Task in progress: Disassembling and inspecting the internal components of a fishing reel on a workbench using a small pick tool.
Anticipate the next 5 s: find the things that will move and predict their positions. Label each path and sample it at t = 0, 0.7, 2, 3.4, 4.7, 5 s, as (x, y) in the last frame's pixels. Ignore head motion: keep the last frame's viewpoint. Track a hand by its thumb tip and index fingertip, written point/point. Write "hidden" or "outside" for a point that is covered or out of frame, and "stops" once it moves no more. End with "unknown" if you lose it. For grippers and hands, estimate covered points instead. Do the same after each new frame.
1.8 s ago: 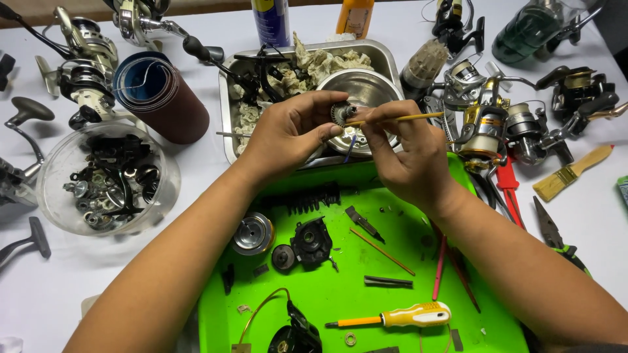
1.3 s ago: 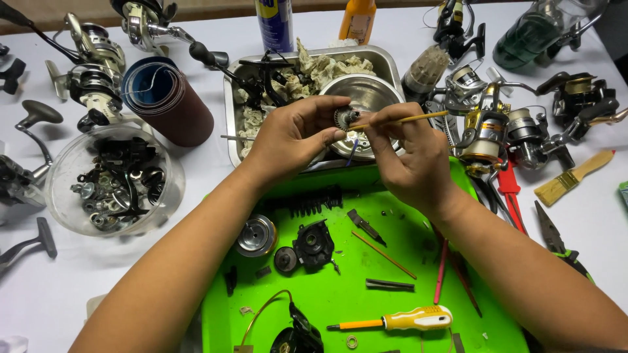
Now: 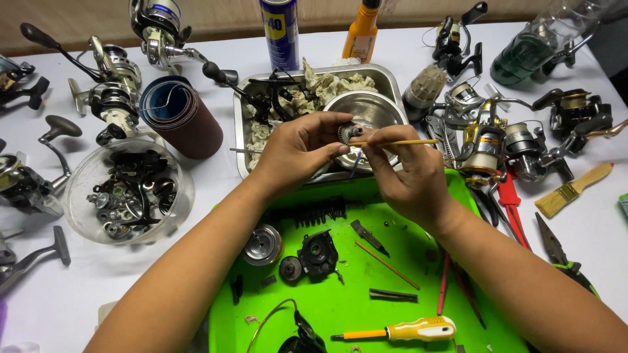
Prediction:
small metal gear: (349, 132) (346, 126) (338, 121) (349, 120) (352, 127) (351, 127)
thin wooden pick stick: (394, 143) (413, 128) (397, 259) stops
small blue paintbrush: (355, 164) (355, 164) hidden (431, 97) (393, 127) (394, 128)
left hand: (347, 149)/(350, 115) (345, 143)/(346, 109) (333, 134)/(339, 104) (346, 135)/(351, 105) (347, 140)/(351, 110) (346, 141)/(350, 109)
right hand: (364, 145)/(368, 144) (380, 132)/(385, 129) (358, 177)/(348, 174) (433, 93)/(437, 88) (389, 123)/(392, 123) (389, 123)/(391, 124)

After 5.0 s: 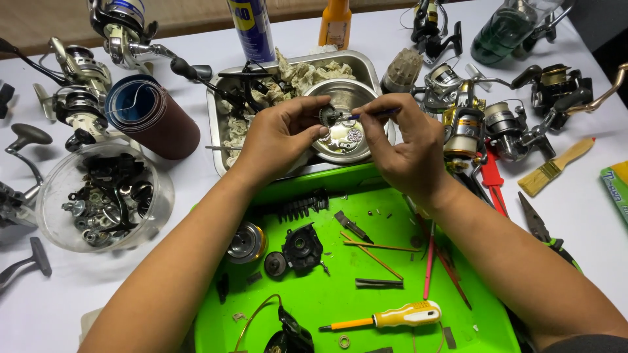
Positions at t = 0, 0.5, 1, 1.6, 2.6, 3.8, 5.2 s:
small blue paintbrush: (366, 115) (368, 112) (376, 104) hidden (364, 119) (362, 114) hidden
left hand: (325, 131)/(327, 98) (323, 123)/(326, 93) (320, 122)/(325, 93) (317, 118)/(323, 88) (317, 117)/(320, 88) (315, 113)/(324, 89) (321, 116)/(322, 89)
right hand: (364, 110)/(365, 111) (368, 108)/(369, 107) (380, 100)/(379, 101) (351, 123)/(350, 117) (357, 118)/(360, 116) (360, 114)/(361, 113) (352, 124)/(349, 118)

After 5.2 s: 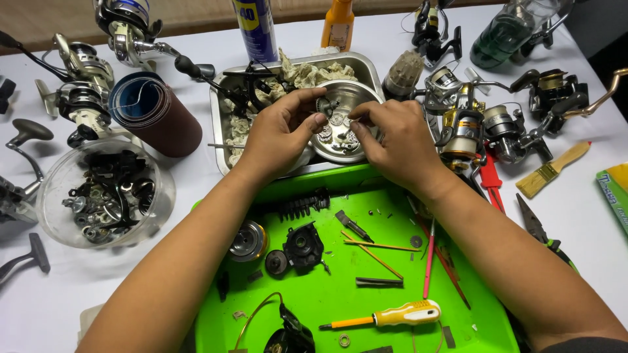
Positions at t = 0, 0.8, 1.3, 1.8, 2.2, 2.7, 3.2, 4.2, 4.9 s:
small blue paintbrush: hidden (373, 101) (368, 117) (376, 103) (378, 101) (377, 106) (373, 115) (372, 118) hidden
right hand: (353, 124)/(351, 117) (375, 102)/(370, 99) (365, 116)/(361, 115) (377, 103)/(373, 102) (380, 103)/(377, 100) (373, 107)/(372, 105) (372, 115)/(373, 114) (365, 116)/(365, 116) (356, 124)/(353, 119)

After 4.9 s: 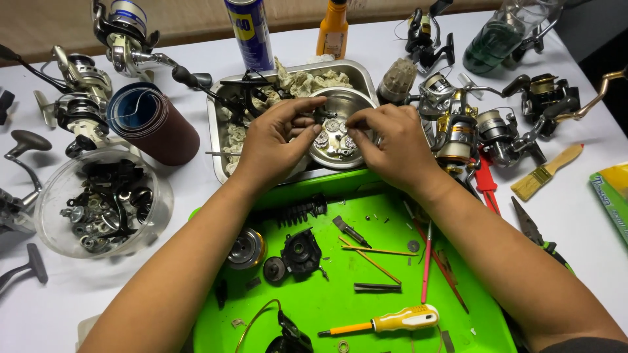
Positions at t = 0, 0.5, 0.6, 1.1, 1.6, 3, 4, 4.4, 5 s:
right hand: (352, 131)/(348, 126) (350, 133)/(347, 126) (349, 133)/(348, 127) (359, 126)/(361, 122) (356, 122)/(358, 120) (352, 134)/(348, 129) (357, 122)/(355, 120) (364, 118)/(363, 117) (363, 120)/(362, 117)

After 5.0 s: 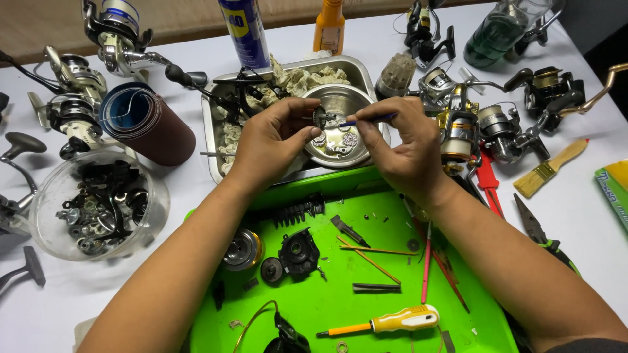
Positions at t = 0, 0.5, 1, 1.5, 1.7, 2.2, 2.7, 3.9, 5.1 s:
small blue paintbrush: (362, 121) (360, 121) (363, 116) (361, 119) (369, 108) (365, 109) (362, 111) (363, 108) (360, 112)
left hand: (318, 131)/(318, 101) (315, 126)/(315, 98) stops
right hand: (359, 118)/(358, 115) (356, 120)/(355, 119) (361, 116)/(360, 114) (358, 118)/(358, 117) (375, 105)/(370, 104) (352, 132)/(345, 128) (366, 113)/(358, 108) (366, 108)/(361, 106) (362, 113)/(357, 112)

